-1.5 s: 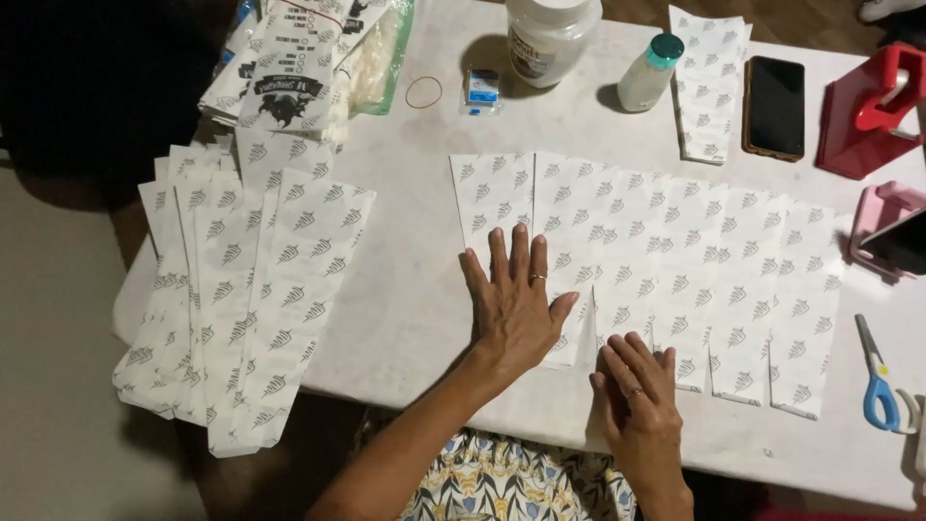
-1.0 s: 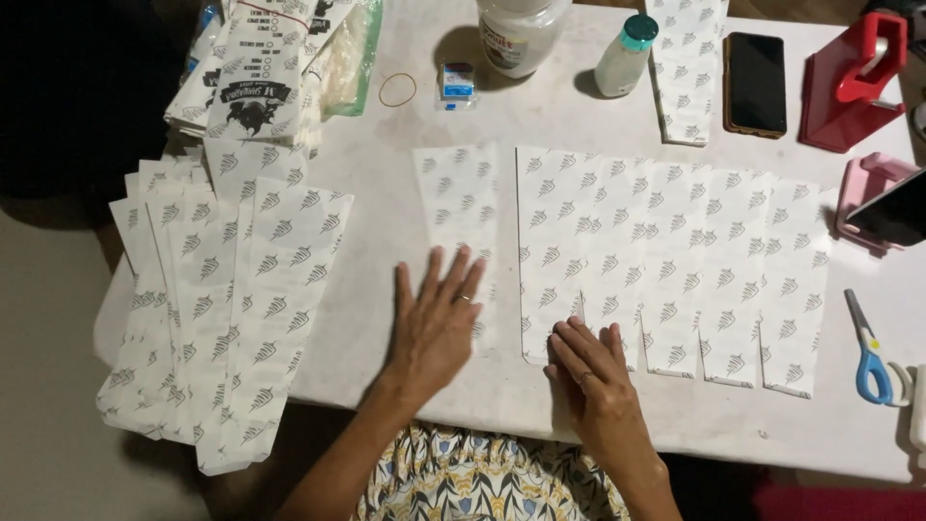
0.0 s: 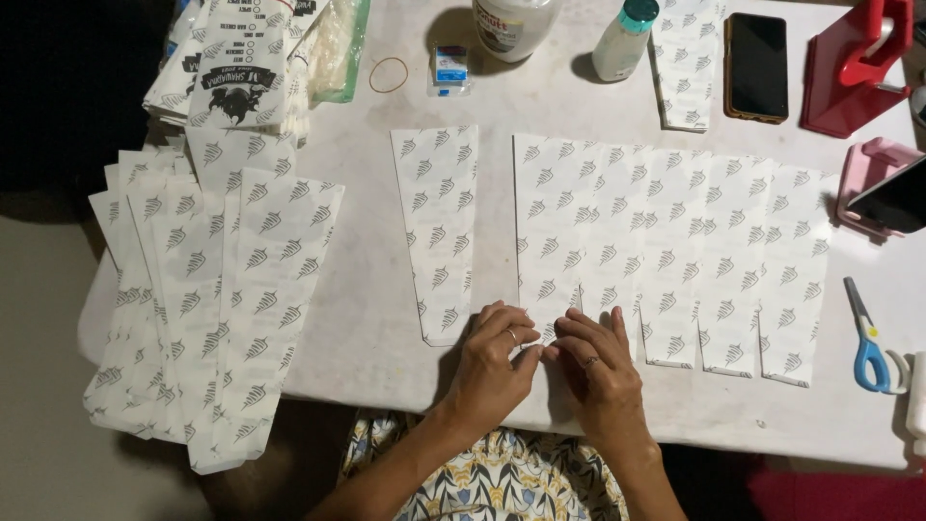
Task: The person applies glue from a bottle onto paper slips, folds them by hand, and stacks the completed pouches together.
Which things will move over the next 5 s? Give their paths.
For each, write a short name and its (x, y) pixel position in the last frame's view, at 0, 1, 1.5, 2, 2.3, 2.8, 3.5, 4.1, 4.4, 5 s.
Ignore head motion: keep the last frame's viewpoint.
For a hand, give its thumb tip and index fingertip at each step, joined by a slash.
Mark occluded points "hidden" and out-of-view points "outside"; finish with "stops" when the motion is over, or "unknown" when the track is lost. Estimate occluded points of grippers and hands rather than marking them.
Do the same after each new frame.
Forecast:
tapered printed paper slip: (438, 234) (438, 234) (439, 236) (502, 235) (500, 236) stops
tapered printed paper slip: (271, 308) (271, 308) (271, 308) (271, 308) (271, 308) (271, 308) (271, 294) (454, 230) stops
left hand: (543, 342)/(539, 335) (514, 355)/(565, 321) (438, 319)/(474, 280) (518, 330)/(524, 289) (496, 359)/(497, 324) (496, 345)/(498, 327) (273, 362)/(301, 309) (470, 279)/(465, 241) (466, 296)/(460, 256) (447, 346)/(447, 311)
right hand: (547, 360)/(555, 339) (605, 370)/(614, 335) (565, 367)/(568, 326) (552, 358)/(551, 325) (520, 364)/(516, 327) (516, 353)/(511, 328) (520, 345)/(509, 318) (535, 351)/(507, 319) (528, 344)/(504, 319) (520, 358)/(497, 320)

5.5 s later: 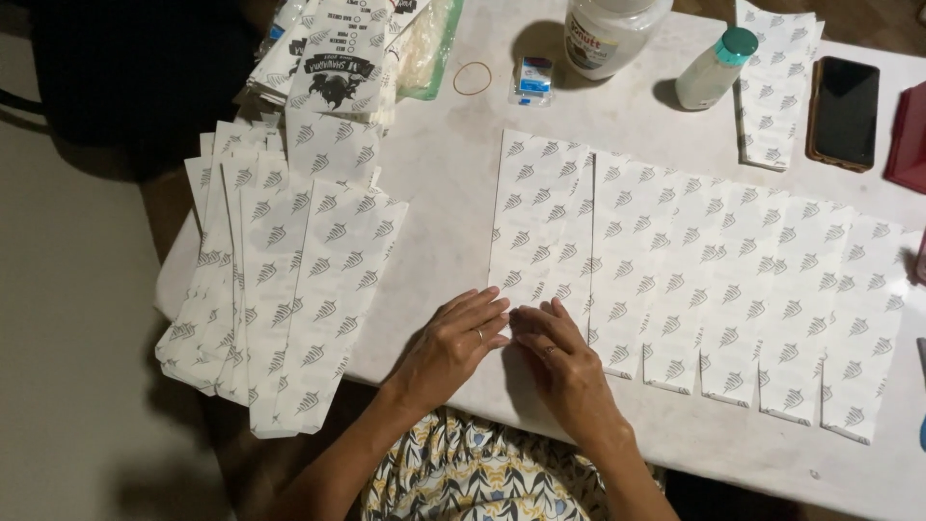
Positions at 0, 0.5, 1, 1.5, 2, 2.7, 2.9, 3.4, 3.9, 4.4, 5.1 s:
tapered printed paper slip: (328, 300) (328, 300) (328, 300) (328, 300) (328, 300) (475, 244) (488, 232) (485, 234) (484, 234) stops
tapered printed paper slip: hidden hidden hidden hidden hidden (293, 309) (293, 309) (293, 309) (293, 309) (293, 309) (273, 309)
left hand: (504, 339)/(510, 312) (505, 332)/(509, 316) (483, 328)/(515, 312) (486, 329)/(517, 313) (496, 338)/(508, 312) (481, 274)/(482, 236) (499, 249)/(493, 214) (461, 349)/(466, 305) (459, 342)/(466, 310) (465, 323)/(466, 309) (307, 320)/(283, 285)
right hand: (521, 350)/(515, 333) (518, 337)/(519, 333) (572, 362)/(572, 325) (556, 368)/(557, 324) (516, 343)/(516, 310) (514, 347)/(515, 312) (521, 346)/(517, 309) (522, 344)/(518, 309) (473, 355)/(465, 327) (471, 323)/(471, 323) (485, 351)/(464, 317)

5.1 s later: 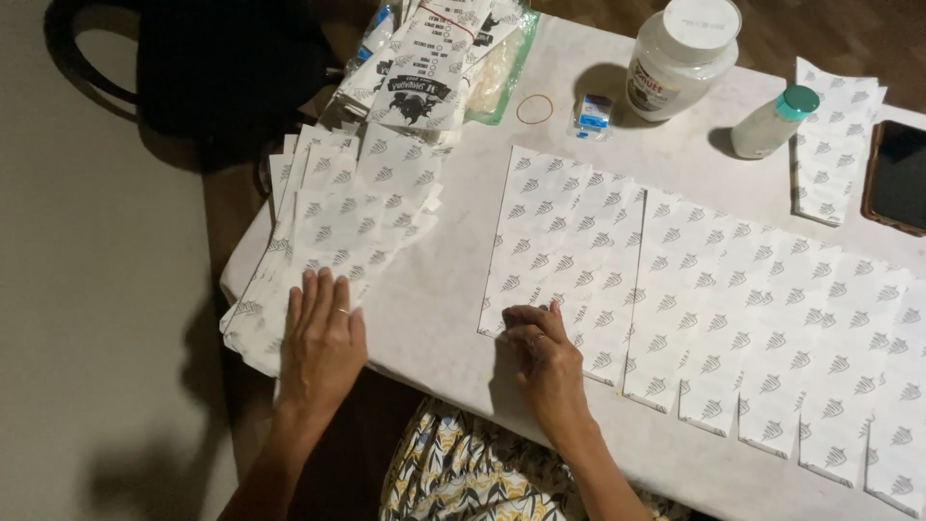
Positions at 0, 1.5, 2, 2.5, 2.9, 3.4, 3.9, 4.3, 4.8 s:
tapered printed paper slip: (333, 297) (482, 232) (483, 235) (480, 235) (485, 231) stops
left hand: (359, 313)/(341, 277) (455, 306)/(469, 280) (440, 335)/(448, 312) (441, 323)/(443, 317) (448, 319)/(450, 309) (447, 317)/(471, 311) (781, 433)/(808, 437) (852, 463)/(861, 484) (860, 511)/(874, 480)
right hand: (522, 365)/(507, 328) (520, 355)/(503, 326) (468, 332)/(453, 324) (463, 326)/(451, 323) (454, 315)/(453, 319) (505, 347)/(497, 327) outside outside outside

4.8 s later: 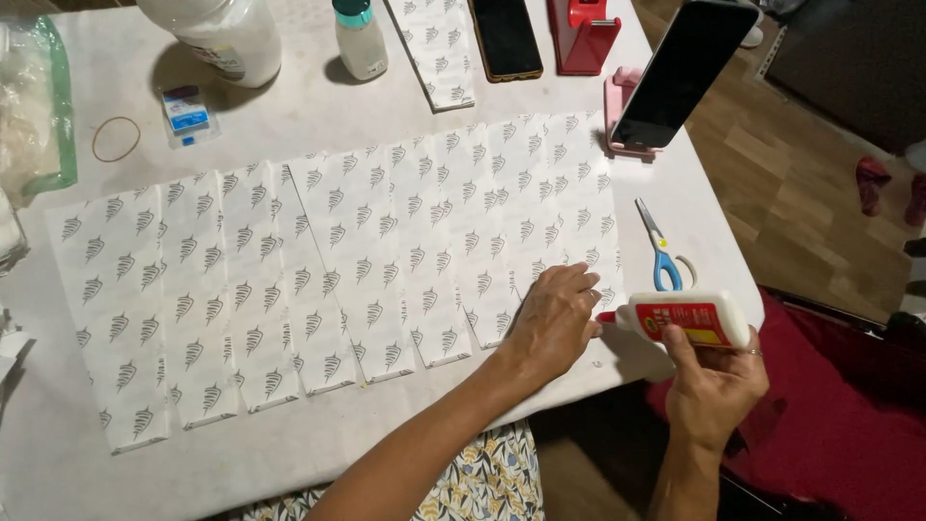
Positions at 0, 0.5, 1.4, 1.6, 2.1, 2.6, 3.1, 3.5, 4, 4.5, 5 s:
white glue bottle with red label: (684, 320) (674, 317) (711, 328) (675, 322) (671, 318) (695, 330) (619, 328) (667, 330) (652, 324) (595, 329) (580, 332)
left hand: (599, 330)/(596, 299) (594, 330)/(592, 297) (598, 310)/(596, 295) (577, 305)/(596, 292) (574, 304)/(596, 291) (531, 306)/(542, 312) (553, 349)/(543, 312) (552, 328)/(546, 305) (528, 314)/(543, 304) (495, 352)/(494, 317) (499, 351)/(495, 322)
right hand: (671, 324)/(709, 309) (660, 321)/(695, 311) (701, 324)/(737, 326) (663, 323)/(698, 314) (662, 318)/(691, 314) (690, 328)/(709, 333) (610, 335)/(642, 320) (660, 330)/(694, 315) (647, 326)/(680, 310) (595, 334)/(617, 320) (582, 337)/(611, 321)

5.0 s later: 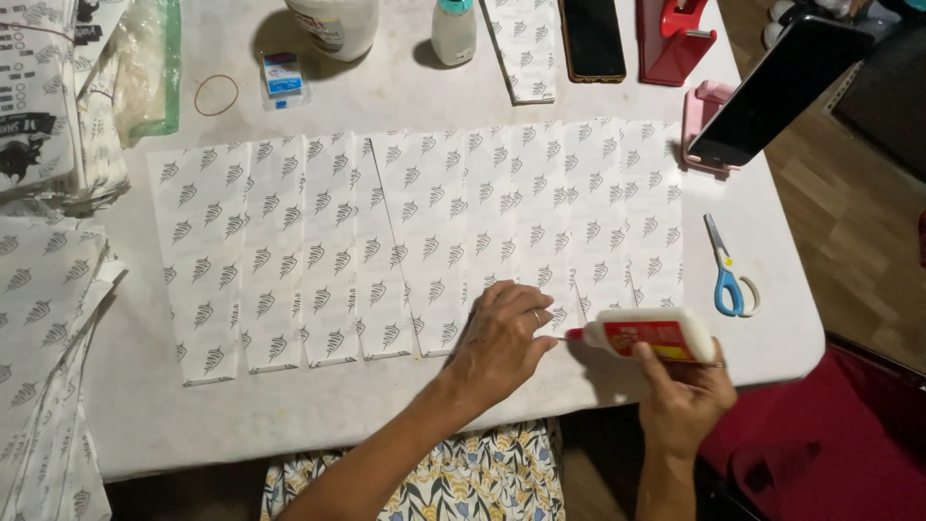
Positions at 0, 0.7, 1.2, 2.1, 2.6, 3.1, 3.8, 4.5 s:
white glue bottle with red label: (648, 336) (676, 336) (597, 328) (556, 334) (587, 329) (487, 333) (500, 336) (474, 328)
left hand: (552, 346)/(552, 317) (535, 321)/(550, 310) (491, 354)/(495, 320) (484, 332)/(493, 317) (435, 322)/(434, 325) (435, 367)/(440, 325) (430, 339)/(435, 317) (384, 366)/(382, 335)
right hand: (639, 344)/(672, 332) (668, 339)/(698, 326) (588, 341)/(614, 319) (550, 347)/(573, 330) (582, 341)/(603, 325) (482, 353)/(496, 330) (494, 353)/(514, 327) (469, 346)/(493, 327)

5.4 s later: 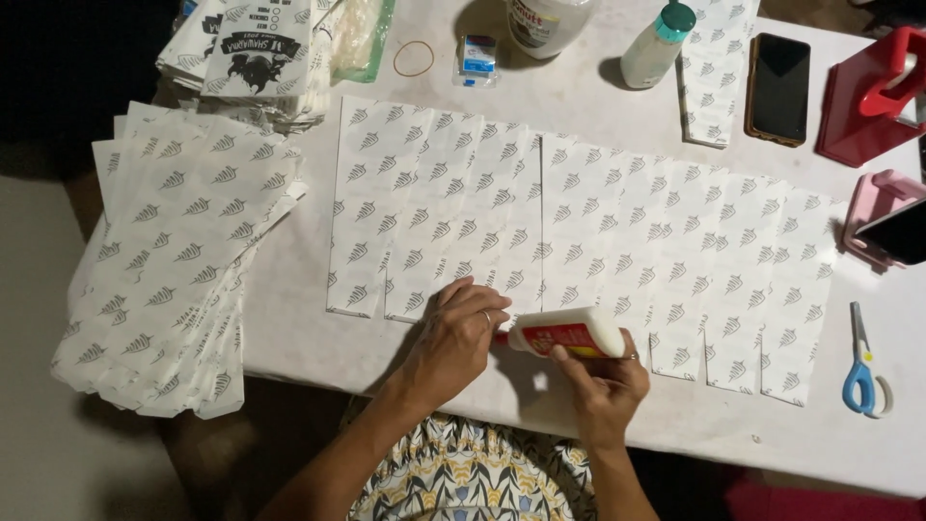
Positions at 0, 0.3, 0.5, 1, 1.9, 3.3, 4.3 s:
white glue bottle with red label: (564, 334) (619, 344) (608, 337) (498, 315) (547, 324) (466, 302) (398, 289)
left hand: (494, 318)/(505, 315) (495, 318)/(503, 315) (463, 309)/(470, 301) (445, 340)/(458, 308) (437, 308)/(460, 308) (395, 308)/(410, 297) (338, 322)/(346, 294)
right hand: (557, 352)/(583, 331) (615, 358)/(636, 341) (605, 355)/(621, 341) (493, 335)/(515, 310) (544, 342)/(564, 321) (460, 323)/(473, 301) (396, 308)/(409, 283)

